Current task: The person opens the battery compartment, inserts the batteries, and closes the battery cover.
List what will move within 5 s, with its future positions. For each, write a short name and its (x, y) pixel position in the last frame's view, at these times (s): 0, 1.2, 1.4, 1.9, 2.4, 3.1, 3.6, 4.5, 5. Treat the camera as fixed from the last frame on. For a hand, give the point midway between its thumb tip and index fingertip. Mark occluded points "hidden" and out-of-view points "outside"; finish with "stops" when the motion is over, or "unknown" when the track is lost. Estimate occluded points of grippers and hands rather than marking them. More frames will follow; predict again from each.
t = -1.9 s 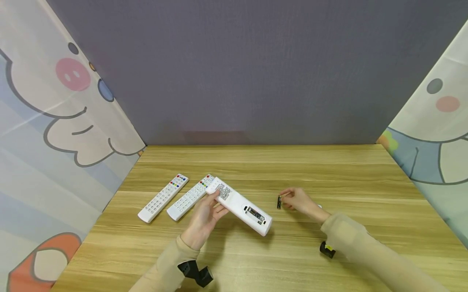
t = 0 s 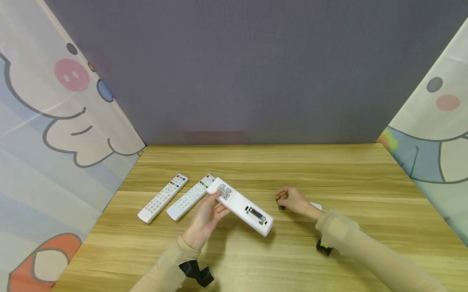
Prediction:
black battery: (279, 202) (275, 200) (272, 202) (265, 208) (261, 213) (261, 214) (259, 216) (260, 220) (260, 220)
right hand: (279, 202) (274, 199) (272, 201) (264, 207) (258, 213) (255, 220) (257, 228) stops

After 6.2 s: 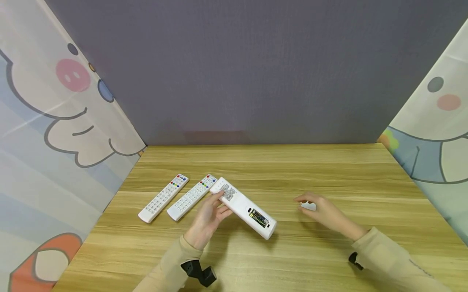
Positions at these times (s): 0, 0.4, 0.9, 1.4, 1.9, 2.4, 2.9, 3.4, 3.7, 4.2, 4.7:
white battery cover: (309, 206) (310, 204) (310, 205) (309, 204) (308, 205) (301, 203) (290, 206) (281, 214) (275, 213) (270, 213) (268, 214)
right hand: (299, 208) (304, 206) (306, 207) (306, 208) (305, 209) (300, 207) (289, 209) (281, 214) (276, 217) (270, 219) (267, 220)

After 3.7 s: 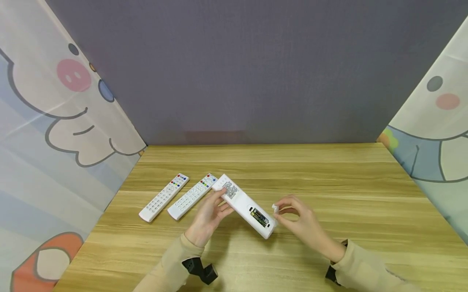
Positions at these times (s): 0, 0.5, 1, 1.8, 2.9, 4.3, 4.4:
white battery cover: (276, 213) (270, 212) (268, 213) (263, 219) stops
right hand: (276, 216) (270, 218) (268, 220) (259, 225) (256, 226) (259, 217) (258, 218)

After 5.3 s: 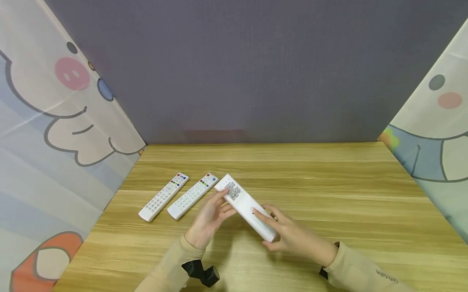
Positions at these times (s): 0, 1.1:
white remote with QR code label: (247, 208) (248, 199)
right hand: (258, 232) (259, 222)

